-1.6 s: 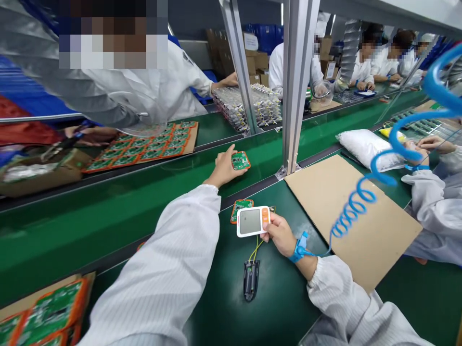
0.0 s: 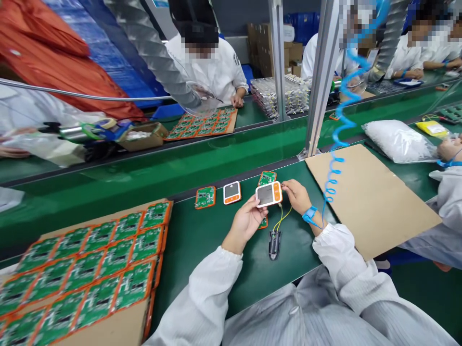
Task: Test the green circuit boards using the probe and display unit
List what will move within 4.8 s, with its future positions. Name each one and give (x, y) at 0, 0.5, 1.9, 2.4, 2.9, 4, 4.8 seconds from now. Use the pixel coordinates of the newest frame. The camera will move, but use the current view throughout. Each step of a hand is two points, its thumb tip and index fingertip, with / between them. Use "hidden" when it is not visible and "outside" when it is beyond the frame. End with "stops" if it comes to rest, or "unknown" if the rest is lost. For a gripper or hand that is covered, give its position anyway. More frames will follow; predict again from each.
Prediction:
orange-edged circuit board with display: (269, 194) (268, 200) outside hidden hidden hidden hidden
orange-edged circuit board with display: (263, 222) (263, 222) (263, 222) (263, 222) (248, 195) (260, 192) (268, 195)
black battery holder with yellow probe leads: (274, 241) (270, 256) (277, 246) (273, 248) (271, 252) (271, 254) (274, 234)
left hand: (262, 200)/(262, 194) (264, 209)/(263, 208) outside (246, 238)/(237, 221) (243, 197)/(249, 190) (261, 193)/(260, 191) (279, 205)/(258, 186)
right hand: (284, 186)/(280, 189) (276, 196)/(275, 197) (278, 195)/(283, 192) (277, 194)/(278, 195) (274, 194)/(274, 195) (278, 190)/(275, 190) (287, 184)/(279, 194)

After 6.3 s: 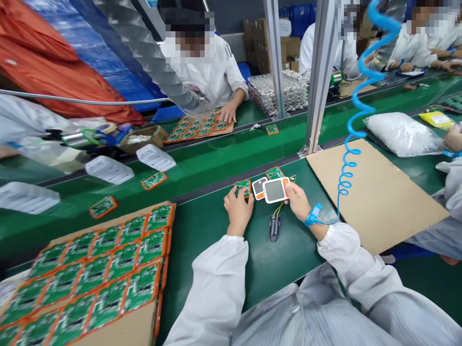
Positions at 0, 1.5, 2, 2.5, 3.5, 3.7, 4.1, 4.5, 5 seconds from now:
orange-edged circuit board with display: (243, 189) (252, 189) stops
orange-edged circuit board with display: (276, 190) (281, 184) (280, 180) (281, 181) (290, 186) (289, 184) (289, 183) (288, 183) (282, 186)
white and orange display unit: (259, 188) (268, 185) stops
orange-edged circuit board with display: (154, 180) hidden hidden (225, 180) (238, 198) stops
orange-edged circuit board with display: (103, 207) (103, 207) (103, 207) (103, 207) (190, 175) (192, 172) (194, 167) (211, 195) (210, 205)
black battery holder with yellow probe leads: (274, 226) (271, 215) (272, 213) (278, 218) (279, 218) (279, 215) (279, 215) (281, 216) (280, 220)
right hand: (286, 182)/(278, 189) (290, 180)/(284, 186) (286, 184)/(284, 183) (287, 185)/(285, 184) (299, 176)/(293, 183) (299, 175)/(293, 183) (298, 175)/(292, 183) (298, 178)/(292, 182) (290, 182)/(285, 185)

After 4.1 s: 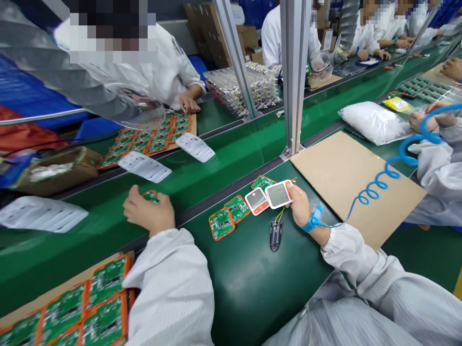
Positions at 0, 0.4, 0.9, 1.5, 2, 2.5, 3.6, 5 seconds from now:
orange-edged circuit board with display: (279, 194) (278, 194) (272, 199) (265, 202) (269, 207) (257, 207) outside hidden
orange-edged circuit board with display: (151, 197) (183, 227) (185, 240) stops
black battery holder with yellow probe leads: (276, 234) (278, 233) (277, 239) (275, 237) (275, 239) (272, 253) (273, 247) (271, 251)
left hand: (163, 195)/(136, 187) (191, 222)/(169, 213) (259, 216)/(248, 201) (266, 218)/(256, 200) (268, 221)/(258, 200) (255, 217)/(255, 206) outside outside
right hand: (287, 183)/(283, 192) (288, 186)/(282, 191) (281, 193)/(275, 196) (281, 192)/(275, 184) (281, 192)/(275, 186) (280, 193)/(275, 194) (274, 202)/(278, 195) (273, 202)/(276, 196)

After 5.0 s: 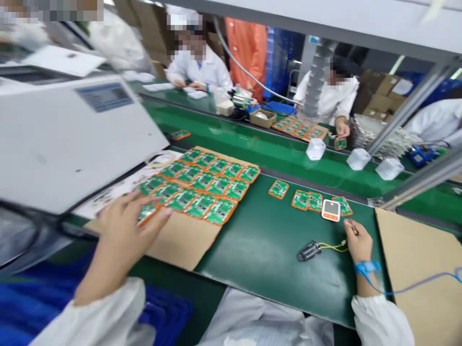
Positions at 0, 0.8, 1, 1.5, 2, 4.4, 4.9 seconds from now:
orange-edged circuit board with display: (279, 189) (301, 188) (329, 201) (338, 211) (337, 210) (355, 219) (359, 218)
black battery holder with yellow probe leads: (310, 251) (316, 252) (310, 255) (308, 256) (316, 257) (334, 247) (338, 243)
left hand: (176, 210)/(169, 200) (299, 185)/(306, 186) (327, 197)/(328, 199) (336, 209)/(338, 208) (334, 210)/(334, 205) unknown
right hand: (345, 222)/(345, 222) (343, 218)/(337, 218) (339, 221)/(333, 222) (335, 221)/(331, 223) (353, 221)/(344, 217) (371, 222)/(355, 222) (374, 222)/(357, 222)

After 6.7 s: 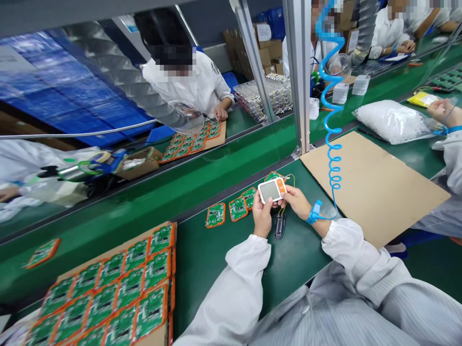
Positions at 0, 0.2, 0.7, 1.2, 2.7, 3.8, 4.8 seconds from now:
orange-edged circuit board with display: (272, 190) (273, 191) (278, 194) (270, 193) outside hidden hidden
orange-edged circuit board with display: (215, 214) (215, 214) (215, 214) (215, 214) (215, 214) (217, 205) (268, 190)
black battery holder with yellow probe leads: (279, 225) (279, 224) (280, 227) (278, 239) (284, 233) (272, 245) (278, 239)
left hand: (271, 197)/(265, 187) (272, 198)/(265, 188) (278, 201)/(269, 189) (262, 193)/(266, 191) outside (214, 206)/(211, 204) (266, 191)/(266, 186)
right hand: (279, 195)/(277, 195) (279, 193)/(277, 196) (285, 184)/(284, 196) (285, 186)/(281, 187) (284, 192)/(291, 186) (276, 193)/(275, 194) (279, 189)/(277, 190)

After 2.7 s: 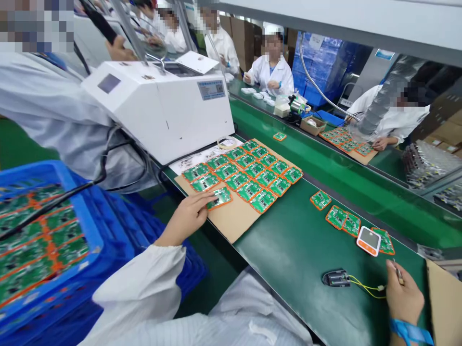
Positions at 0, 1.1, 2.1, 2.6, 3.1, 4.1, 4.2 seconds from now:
orange-edged circuit board with display: (320, 200) (332, 200) (397, 253) (393, 250) (393, 256) (410, 267) (413, 267)
orange-edged circuit board with display: (279, 136) (279, 136) (279, 136) (279, 136) (279, 136) (328, 166) (329, 167)
black battery holder with yellow probe leads: (337, 278) (341, 280) (354, 286) (357, 289) (373, 294) (387, 285) (389, 284)
left hand: (208, 209)/(218, 202) (336, 201)/(329, 195) (402, 255)/(398, 247) (397, 254)/(393, 241) (401, 282)/(391, 235) (334, 175)/(326, 166) (334, 175)/(327, 167)
right hand: (388, 264)/(390, 265) (388, 257)/(379, 253) (395, 260)/(389, 256) (405, 265)/(391, 258) (432, 281)/(403, 274) (433, 278)/(409, 268) (433, 279)/(412, 274)

